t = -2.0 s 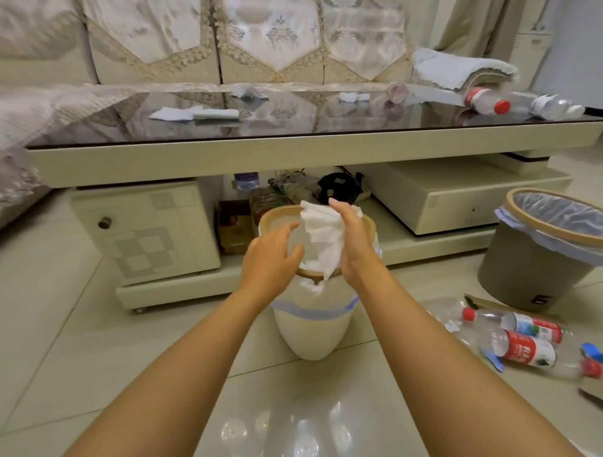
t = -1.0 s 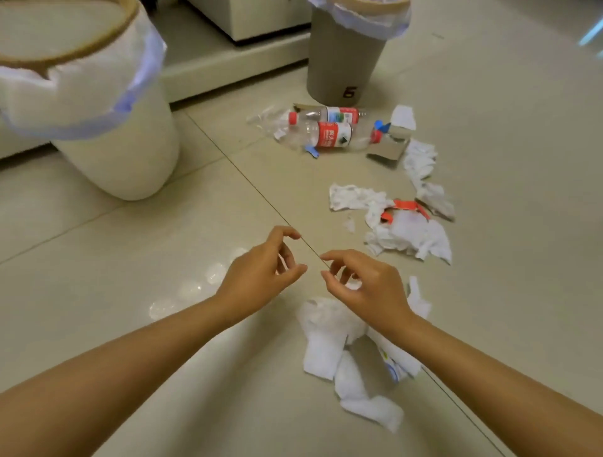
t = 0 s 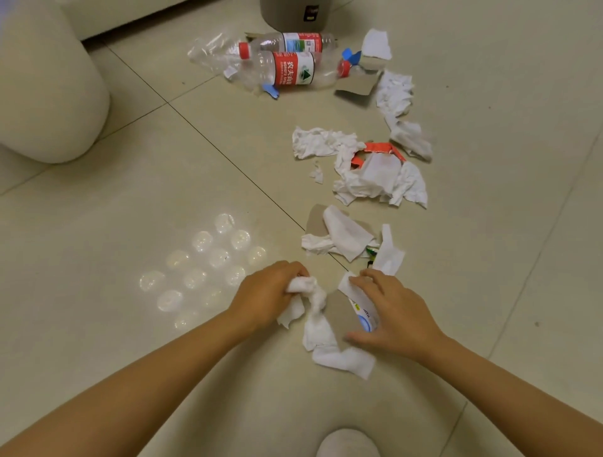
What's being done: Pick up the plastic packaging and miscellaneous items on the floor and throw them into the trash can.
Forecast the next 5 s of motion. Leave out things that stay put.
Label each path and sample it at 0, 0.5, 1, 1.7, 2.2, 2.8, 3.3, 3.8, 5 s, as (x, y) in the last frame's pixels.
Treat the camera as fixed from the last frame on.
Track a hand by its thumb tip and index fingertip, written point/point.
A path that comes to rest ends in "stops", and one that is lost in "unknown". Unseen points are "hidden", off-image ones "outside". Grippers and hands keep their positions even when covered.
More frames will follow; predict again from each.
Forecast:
crumpled white tissue: (307, 303) (328, 302) (296, 249) (282, 263) (271, 258) (256, 257) (133, 162) outside hidden
printed cardboard piece: (349, 316) (352, 320) (322, 274) (313, 286) (298, 288) (286, 284) (229, 246) outside hidden
white tissue strips: (358, 295) (353, 281) (348, 265) (345, 312) (321, 309) (297, 300) (250, 241) outside hidden
left hand: (297, 286)/(309, 282) (327, 324)/(311, 293) (300, 267)/(288, 261) (277, 263)/(287, 259) (288, 259)/(273, 253) (272, 255)/(264, 250) (172, 129)/(169, 150) outside outside
right hand: (346, 334)/(352, 277) (340, 343)/(347, 270) (346, 281)/(346, 260) (344, 315)/(351, 295) (323, 320)/(321, 311) (296, 317)/(302, 259) (232, 216)/(241, 213) outside (209, 13)/(207, 28)

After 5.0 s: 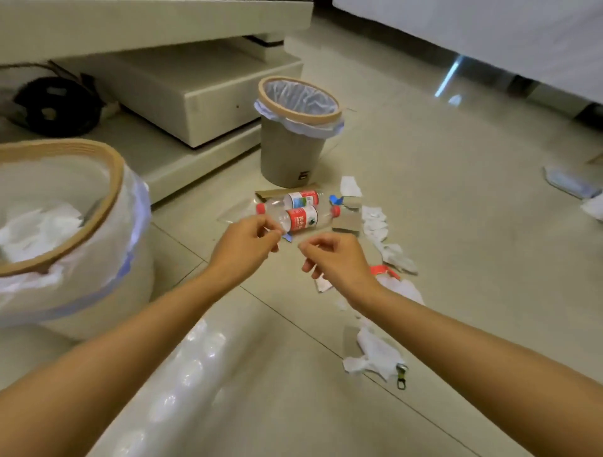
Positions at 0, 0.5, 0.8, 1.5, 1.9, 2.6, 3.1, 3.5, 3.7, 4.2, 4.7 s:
tissue and cardboard scrap bundle: (377, 354) (382, 351) (384, 362) (356, 344) (357, 334) (337, 331) (314, 294) (256, 240) (197, 201) (47, 204) hidden
green pull-ring tab: (401, 376) (401, 376) (401, 376) (382, 348) (368, 326) (344, 323) (323, 285) (271, 234) (211, 195) (55, 198) (7, 248)
small crumpled white tissue: (377, 311) (377, 311) (377, 311) (377, 311) (377, 311) (371, 309) (366, 280) (314, 228) (270, 206) (129, 164) (20, 185)
left hand: (279, 227)/(284, 231) (392, 370)/(374, 317) (387, 373)/(387, 337) (368, 341)/(359, 329) (380, 327)/(367, 327) (342, 317)/(343, 315) (321, 279)/(319, 272) (265, 230)/(263, 221) (203, 192)/(200, 180) (59, 177)/(5, 150) outside
right hand: (303, 246)/(298, 251) (418, 334)/(416, 326) (402, 338)/(399, 316) (383, 358)/(391, 361) (371, 341)/(365, 340) (373, 322)/(369, 297) (364, 284)/(360, 276) (314, 226)/(318, 212) (274, 200)/(272, 190) (130, 155)/(130, 148) (56, 167)/(61, 135)

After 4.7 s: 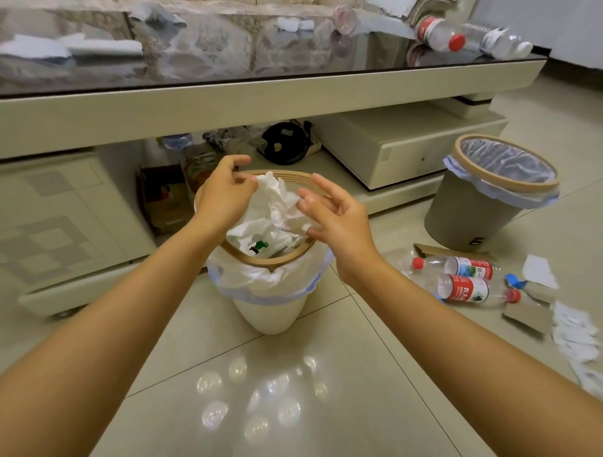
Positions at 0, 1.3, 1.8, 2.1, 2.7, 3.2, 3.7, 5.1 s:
long wrinkled white tissue: (511, 382) (511, 382) (511, 382) (521, 386) (529, 393) (512, 385) (486, 288) (264, 233)
red packaging strip: (590, 415) (590, 415) (590, 415) (590, 415) (527, 419) (508, 394) (472, 305) (273, 219)
white tissue with red wrapper: outside outside outside outside outside (571, 448) (500, 367) (283, 225)
left hand: (254, 178)/(247, 153) (279, 232)/(288, 217) (475, 340)/(465, 323) (530, 424)/(505, 365) (541, 420)/(515, 387) (503, 388)/(500, 379) (494, 305)/(478, 296) (267, 183)/(269, 173)
right hand: (306, 199)/(313, 175) (383, 260)/(373, 244) (519, 364)/(509, 353) (558, 423)/(559, 404) (536, 438)/(542, 413) (526, 436)/(541, 406) (495, 342)/(496, 326) (306, 199)/(302, 177)

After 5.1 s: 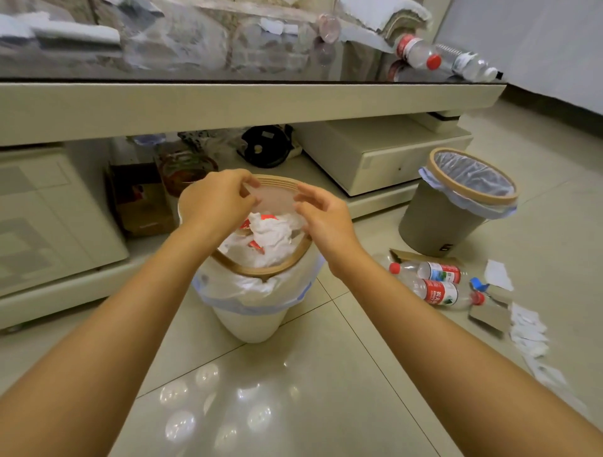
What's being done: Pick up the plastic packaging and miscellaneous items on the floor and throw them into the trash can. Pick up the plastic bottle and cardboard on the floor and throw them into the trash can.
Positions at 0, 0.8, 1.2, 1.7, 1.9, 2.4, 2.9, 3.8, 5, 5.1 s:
grayish folded wipe: (556, 382) (556, 382) (556, 382) (577, 394) (572, 392) (553, 371) (522, 331) (331, 180) hidden hidden
wrinkled white paper towel: (529, 331) (529, 331) (529, 331) (529, 333) (524, 333) (515, 339) (530, 307) (378, 166) hidden hidden
left hand: (259, 189)/(260, 179) (459, 250)/(453, 249) (537, 336)/(521, 315) (563, 400)/(555, 375) (558, 416)/(550, 398) (537, 365)/(530, 361) (512, 330)/(507, 323) (330, 176)/(327, 169) (504, 226)/(501, 226) (520, 245)/(516, 243)
right hand: (299, 207)/(295, 185) (482, 270)/(482, 271) (556, 330)/(552, 318) (538, 334)/(526, 302) (529, 334)/(522, 297) (524, 337)/(514, 315) (537, 296)/(528, 284) (382, 158)/(377, 138) (512, 253)/(505, 242) (529, 269)/(524, 258)

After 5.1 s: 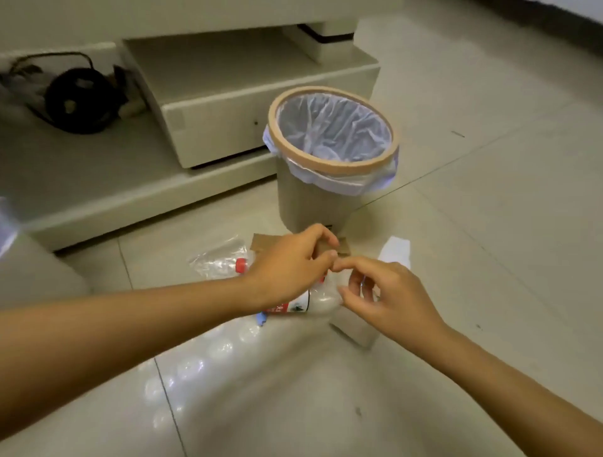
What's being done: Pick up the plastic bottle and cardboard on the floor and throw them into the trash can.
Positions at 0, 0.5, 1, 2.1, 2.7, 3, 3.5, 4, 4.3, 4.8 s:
cardboard blister pack with blue tab: (356, 325) (373, 312) (365, 309) (212, 294) (213, 296) (215, 301) (190, 275) (217, 272) (215, 271) (160, 219)
flat white tissue piece: (396, 252) (396, 252) (394, 256) (290, 273) (253, 306) (255, 314) (304, 234) (313, 258) (308, 255) (276, 206)
clear plastic wrapper: (215, 260) (215, 260) (215, 260) (215, 260) (218, 276) (236, 290) (212, 257) (236, 258) (236, 256) (191, 192)
long brown cardboard strip: (273, 243) (273, 243) (273, 243) (273, 243) (273, 243) (273, 243) (273, 243) (293, 243) (284, 244) (243, 192)
left hand: (337, 249)/(338, 243) (387, 342)/(362, 296) (370, 319)/(352, 275) (216, 298)/(219, 260) (212, 303)/(210, 267) (212, 305)/(213, 273) (195, 272)/(186, 251) (220, 272)/(212, 251) (220, 268)/(211, 248) (169, 214)/(155, 189)
right hand: (340, 289)/(330, 274) (388, 312)/(386, 287) (382, 272)/(393, 246) (286, 277)/(280, 262) (251, 328)/(250, 291) (251, 313)/(258, 318) (299, 240)/(291, 228) (300, 257)/(304, 251) (311, 260)/(306, 247) (268, 217)/(261, 198)

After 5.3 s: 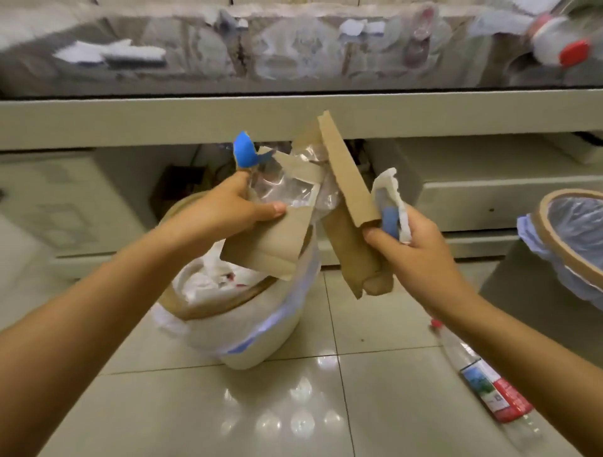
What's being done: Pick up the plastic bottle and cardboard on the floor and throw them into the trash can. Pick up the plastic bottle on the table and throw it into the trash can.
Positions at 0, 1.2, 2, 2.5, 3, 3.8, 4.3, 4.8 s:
cardboard blister pack with blue tab: (273, 212) (217, 290) hidden hidden hidden hidden hidden hidden
long brown cardboard strip: (351, 203) (239, 251) (256, 242) (256, 242) hidden hidden hidden hidden
red-capped plastic bottle: (513, 454) (513, 454) (513, 454) (513, 454) outside (550, 353) outside outside
red-capped plastic bottle: (490, 384) (490, 384) (490, 384) (490, 384) (471, 369) (481, 319) outside outside
left hand: (288, 203)/(275, 178) (228, 281)/(220, 267) (350, 202)/(338, 202) (488, 336)/(471, 310) (506, 379)/(483, 364) (504, 320)/(470, 286) outside/(586, 125) outside
right hand: (365, 223)/(360, 211) (235, 264)/(248, 267) (339, 269)/(330, 245) (522, 390)/(501, 348) outside/(489, 449) (501, 351)/(543, 318) outside outside

